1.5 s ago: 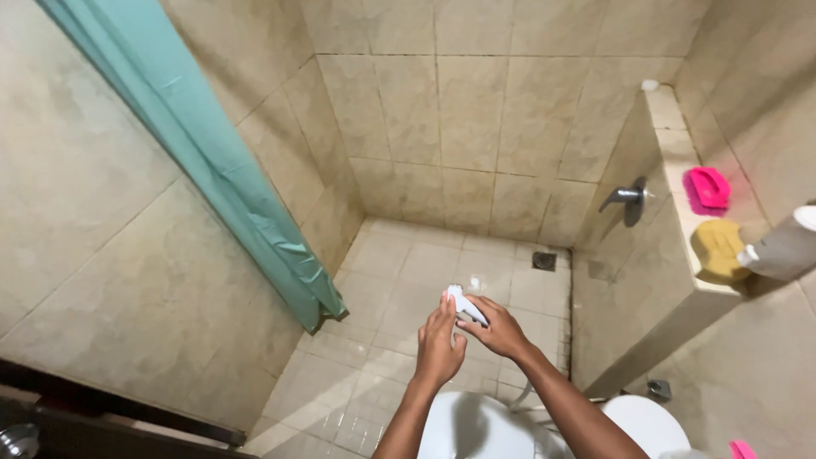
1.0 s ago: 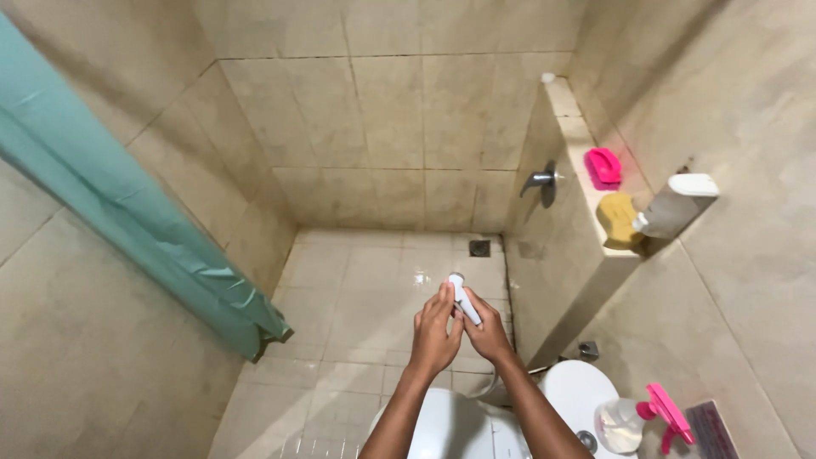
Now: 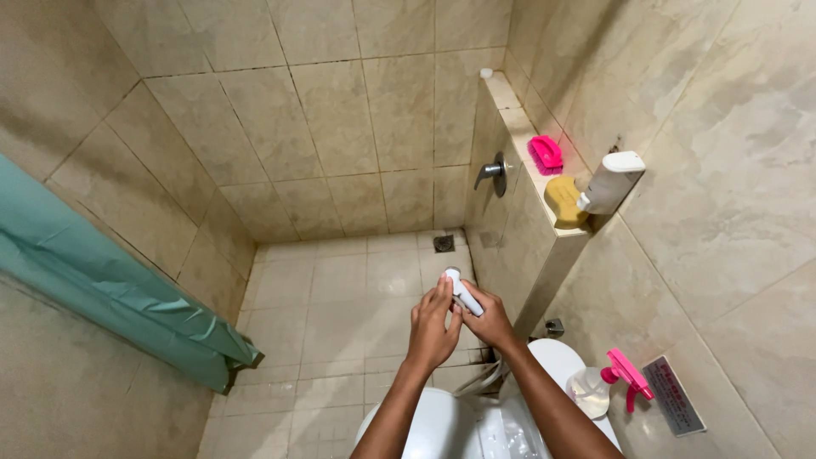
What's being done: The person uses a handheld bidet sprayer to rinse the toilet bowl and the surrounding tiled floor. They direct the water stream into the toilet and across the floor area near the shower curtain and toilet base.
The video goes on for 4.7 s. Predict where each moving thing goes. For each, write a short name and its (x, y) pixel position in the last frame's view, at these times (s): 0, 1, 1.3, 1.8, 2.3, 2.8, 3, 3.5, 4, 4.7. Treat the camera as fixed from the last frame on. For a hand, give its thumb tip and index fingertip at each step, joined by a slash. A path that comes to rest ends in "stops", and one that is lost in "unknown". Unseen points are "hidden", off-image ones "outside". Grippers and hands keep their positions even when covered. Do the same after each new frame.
white handheld bidet sprayer: (463, 292) (471, 297) (477, 299) (485, 301) (494, 298) (494, 294) (492, 292) (475, 296) (455, 301) (403, 296)
left hand: (457, 310)/(449, 279) (468, 312)/(458, 283) (475, 311)/(465, 283) (483, 311)/(474, 283) (493, 308)/(485, 279) (495, 304)/(486, 274) (492, 303)/(483, 273) (475, 305)/(466, 277) (454, 310)/(444, 283) (401, 307)/(388, 282)
right hand: (460, 306)/(461, 279) (468, 309)/(466, 286) (472, 310)/(473, 287) (480, 310)/(481, 289) (489, 307)/(492, 287) (492, 303)/(492, 283) (489, 302)/(490, 281) (473, 305)/(472, 285) (450, 309)/(447, 292) (399, 307)/(394, 289)

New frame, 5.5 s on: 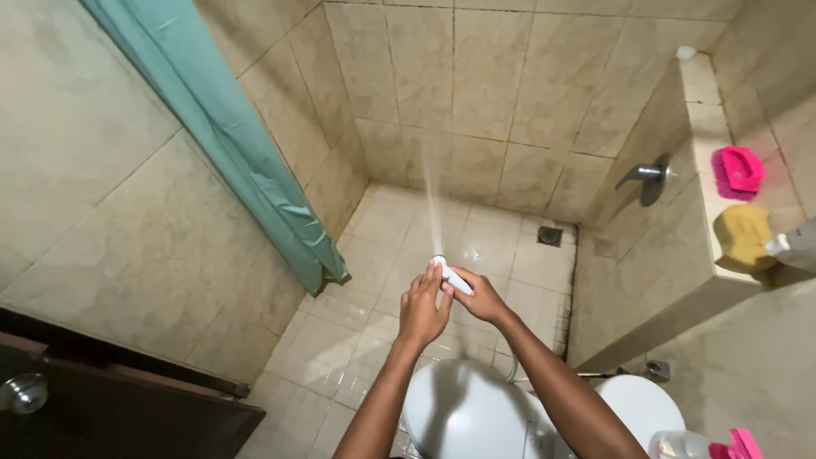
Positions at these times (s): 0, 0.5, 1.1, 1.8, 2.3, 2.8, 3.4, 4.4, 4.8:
white handheld bidet sprayer: (451, 275) (432, 265) (420, 261) (446, 276) (470, 300) (465, 314) (417, 328) (422, 319) (431, 313)
left hand: (450, 291)/(438, 263) (432, 282)/(417, 257) (419, 277)/(404, 253) (441, 289)/(430, 266) (467, 315)/(455, 288) (463, 332)/(448, 304) (419, 349)/(399, 326) (431, 343)/(407, 318) (438, 335)/(412, 311)
right hand: (445, 287)/(443, 269) (426, 277)/(422, 259) (414, 273)/(409, 257) (440, 286)/(435, 269) (462, 311)/(459, 294) (459, 327)/(452, 310) (416, 342)/(405, 328) (425, 336)/(408, 311) (432, 333)/(418, 308)

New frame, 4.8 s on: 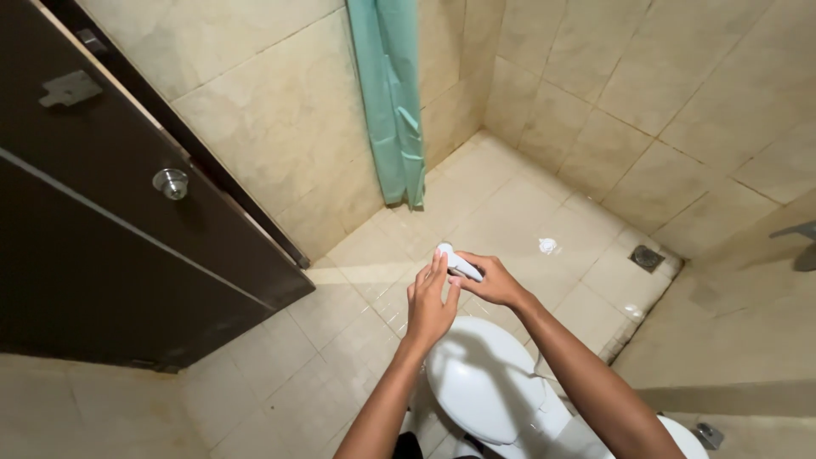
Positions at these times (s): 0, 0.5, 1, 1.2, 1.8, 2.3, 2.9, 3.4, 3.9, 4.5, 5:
white handheld bidet sprayer: (459, 263) (471, 260) (480, 260) (481, 260) (470, 269) (448, 258) (450, 258) (455, 264) (448, 266) (438, 264) (442, 257)
left hand: (457, 284)/(444, 254) (471, 278)/(456, 250) (481, 277)/(463, 250) (481, 279)/(465, 250) (469, 289)/(452, 260) (450, 283)/(433, 252) (454, 283)/(434, 251) (458, 287)/(438, 256) (452, 288)/(435, 259) (445, 285)/(429, 256) (448, 279)/(425, 249)
right hand: (453, 280)/(449, 255) (465, 274)/(460, 254) (474, 272)/(468, 252) (474, 274)/(470, 256) (464, 282)/(455, 264) (445, 274)/(437, 246) (446, 274)/(438, 249) (450, 277)/(440, 260) (448, 276)/(435, 270) (442, 272)/(427, 268) (440, 269)/(429, 256)

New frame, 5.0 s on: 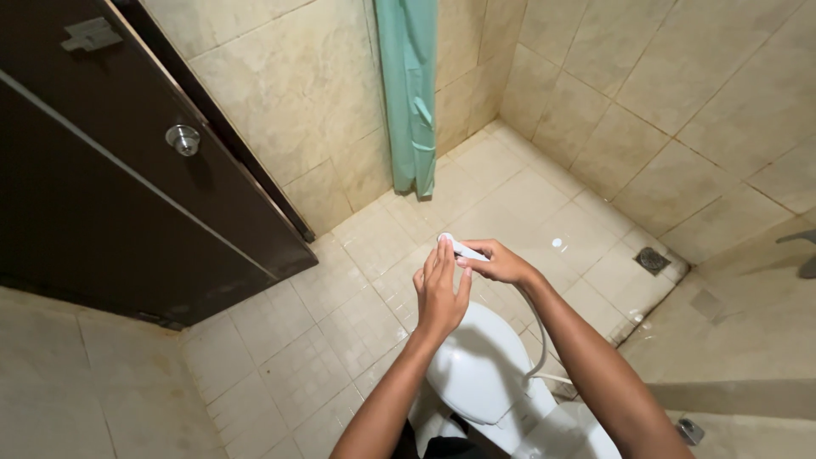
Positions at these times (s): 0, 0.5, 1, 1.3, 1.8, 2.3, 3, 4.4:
white handheld bidet sprayer: (463, 250) (488, 252) (498, 245) (499, 242) (500, 237) (502, 235) (545, 290) (615, 350)
left hand: (467, 272)/(447, 239) (489, 274)/(469, 243) (498, 267)/(482, 235) (498, 262)/(483, 231) (497, 257)/(485, 225) (497, 254)/(489, 223) (533, 302)/(538, 272) (602, 357)/(615, 327)
right hand: (459, 261)/(448, 247) (481, 264)/(472, 248) (491, 259)/(484, 242) (491, 254)/(485, 237) (493, 248)/(488, 232) (494, 247)/(493, 226) (532, 296)/(542, 280) (597, 349)/(613, 337)

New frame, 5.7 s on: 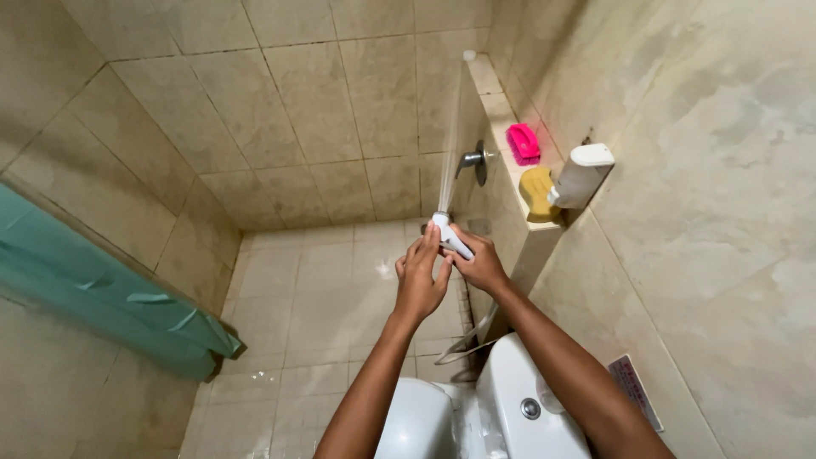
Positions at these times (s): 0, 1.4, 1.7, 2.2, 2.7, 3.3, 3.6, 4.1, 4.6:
white handheld bidet sprayer: (451, 237) (355, 258) (330, 263) (302, 266) (294, 259) (253, 277) (224, 291) (198, 315) (214, 316)
left hand: (449, 261)/(436, 227) (360, 292)/(338, 256) (339, 296)/(315, 264) (315, 296)/(287, 268) (315, 289)/(281, 264) (287, 303)/(243, 285) (263, 315)/(212, 302) (242, 333)/(187, 325) (245, 334)/(197, 325)
right hand: (448, 250)/(449, 223) (358, 276)/(355, 245) (332, 285)/(328, 254) (306, 287)/(297, 257) (305, 280)/(291, 251) (270, 293)/(248, 268) (243, 306)/(216, 285) (219, 329)/(188, 308) (223, 333)/(198, 317)

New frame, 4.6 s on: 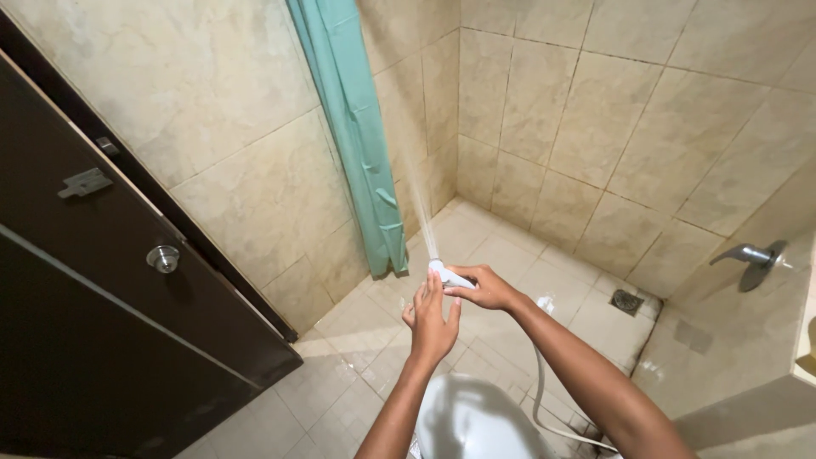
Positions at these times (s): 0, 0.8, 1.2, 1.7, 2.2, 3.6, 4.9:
white handheld bidet sprayer: (449, 275) (459, 293) (477, 296) (519, 321) (565, 351) (626, 431) (620, 402)
left hand: (459, 304)/(435, 273) (464, 317)/(444, 285) (480, 323)/(462, 290) (520, 347)/(504, 312) (560, 385)/(552, 343) (612, 456)/(614, 406) (603, 431)/(607, 383)
right hand: (447, 291)/(438, 268) (454, 306)/(449, 298) (471, 309)/(465, 294) (512, 332)/(510, 319) (555, 367)/(569, 339) (609, 435)/(621, 415) (602, 409)/(622, 387)

